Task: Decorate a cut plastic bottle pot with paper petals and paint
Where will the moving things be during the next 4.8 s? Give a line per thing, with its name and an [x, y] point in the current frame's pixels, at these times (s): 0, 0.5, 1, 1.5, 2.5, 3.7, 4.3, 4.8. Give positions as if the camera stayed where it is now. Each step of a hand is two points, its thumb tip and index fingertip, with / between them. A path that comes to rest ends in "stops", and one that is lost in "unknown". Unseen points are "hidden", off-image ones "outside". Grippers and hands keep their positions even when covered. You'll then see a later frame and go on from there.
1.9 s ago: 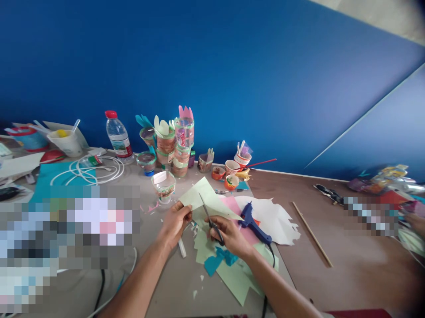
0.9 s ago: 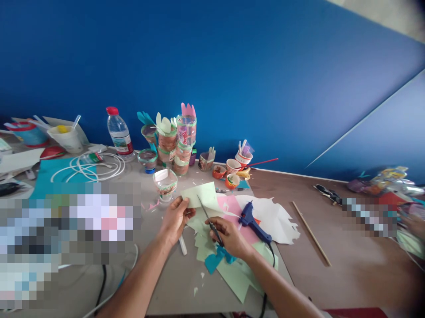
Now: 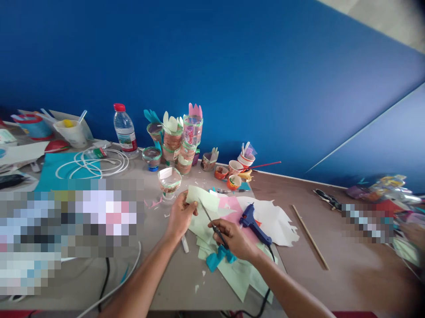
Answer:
pale green paper sheet: [205, 208] [208, 210] [209, 211] [207, 212] [211, 214] [220, 200] [213, 196] [208, 208]
left hand: [199, 202]/[196, 193] [201, 205]/[199, 191] [201, 206]/[200, 191] [202, 205]/[201, 192] [208, 207]/[203, 200] [206, 208]/[203, 209] [208, 211]/[205, 214] [198, 201]/[193, 207]
right hand: [212, 233]/[208, 230] [215, 236]/[209, 232] [216, 238]/[210, 233] [216, 239]/[208, 232] [209, 231]/[205, 227] [220, 225]/[210, 220] [218, 223]/[210, 223] [215, 229]/[211, 224]

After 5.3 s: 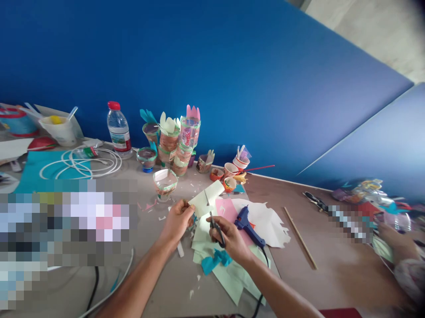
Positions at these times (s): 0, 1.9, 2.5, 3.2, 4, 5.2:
black-handled scissors: [214, 227] hidden [211, 235] stops
pale green paper sheet: [207, 205] [201, 221] [202, 220] [203, 218] [201, 203] [202, 207]
left hand: [197, 205]/[191, 211] [187, 201]/[186, 203] [189, 202]/[188, 204] [195, 204]/[191, 208] [202, 211]/[200, 214] [205, 219]/[201, 222]

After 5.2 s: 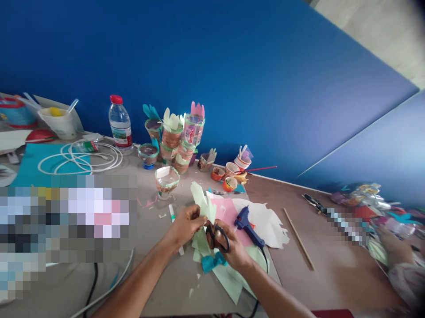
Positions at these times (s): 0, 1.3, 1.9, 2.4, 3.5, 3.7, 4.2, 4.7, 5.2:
black-handled scissors: [214, 232] [213, 227] stops
pale green paper sheet: [204, 206] [206, 209] [208, 208] [203, 215] [206, 221] stops
left hand: [207, 218]/[203, 221] [196, 206]/[191, 213] [203, 205]/[199, 206] [201, 208]/[197, 211] [197, 201]/[196, 206] [195, 200]/[194, 205] stops
right hand: [218, 232]/[208, 232] [209, 227]/[207, 224] [208, 227]/[204, 224] [214, 232]/[203, 224] [212, 233]/[208, 225] [212, 236]/[208, 227] stops

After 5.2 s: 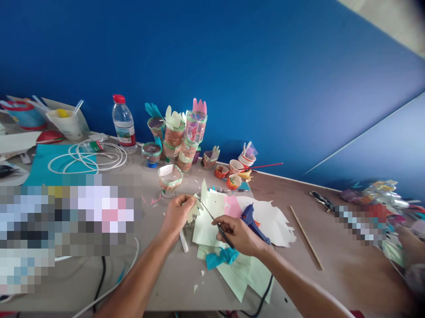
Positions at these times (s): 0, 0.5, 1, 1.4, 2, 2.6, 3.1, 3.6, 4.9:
black-handled scissors: [216, 223] [216, 224] [232, 205] [226, 206] [224, 203] [221, 213] [207, 221] [207, 220] [207, 218]
pale green paper sheet: [208, 218] [207, 217] [206, 200] stops
small pale green paper petal piece: hidden hidden [193, 201] [196, 205] [209, 209] [204, 208] [203, 208] [205, 209] [204, 211]
left hand: [196, 197]/[195, 204] [199, 199]/[196, 207] [195, 198]/[192, 200] [198, 197]/[192, 198] [210, 208]/[204, 210] [205, 201]/[195, 201] [203, 199]/[194, 204] stops
right hand: [217, 236]/[212, 226] [215, 233]/[211, 226] [232, 204]/[223, 204] [228, 209]/[219, 203] [216, 211]/[222, 198] [222, 217]/[213, 208] [204, 229]/[203, 214] [203, 228]/[203, 216] [206, 223]/[203, 215]

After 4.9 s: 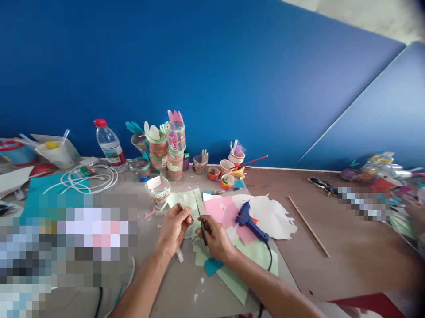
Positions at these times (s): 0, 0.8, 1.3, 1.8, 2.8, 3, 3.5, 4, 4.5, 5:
black-handled scissors: [201, 223] [218, 206] [222, 205] [222, 205] [215, 223] [214, 223] [207, 229] stops
small pale green paper petal piece: [194, 218] [200, 215] [200, 215] [201, 215] [186, 208] [183, 207] [188, 212] stops
left hand: [192, 208]/[187, 213] [200, 217]/[195, 219] [200, 218]/[194, 223] [202, 217]/[199, 218] [181, 203]/[181, 206] [179, 203]/[178, 203] [183, 205]/[177, 200] stops
right hand: [200, 229]/[198, 221] [211, 213]/[215, 198] [216, 205]/[220, 194] [213, 210]/[220, 202] [212, 230]/[208, 220] [212, 234]/[206, 223] [203, 239]/[200, 232] stops

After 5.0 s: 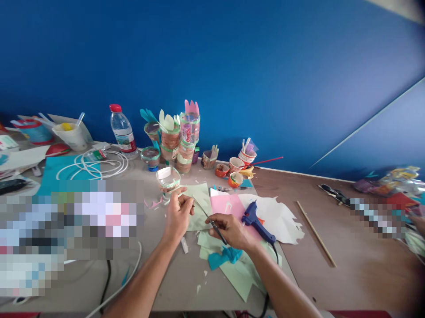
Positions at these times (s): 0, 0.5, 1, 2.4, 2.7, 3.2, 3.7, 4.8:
black-handled scissors: [212, 224] [213, 224] [212, 224] [215, 219] [215, 219] [215, 221] [215, 221] [218, 204]
small pale green paper petal piece: [199, 208] [198, 208] [199, 208] [203, 203] [203, 202] [202, 203] [201, 203] [195, 199]
left hand: [192, 198]/[187, 191] [192, 197]/[187, 191] [193, 198]/[188, 192] [208, 210]/[204, 215] [205, 206]/[198, 216] [205, 208]/[200, 216] [204, 208]/[197, 217] [196, 205]/[193, 210]
right hand: [207, 231]/[205, 227] [208, 231]/[207, 227] [207, 231]/[206, 226] [213, 224]/[207, 219] [213, 225]/[206, 220] [212, 224]/[205, 220] [209, 225]/[207, 221] [225, 206]/[224, 203]

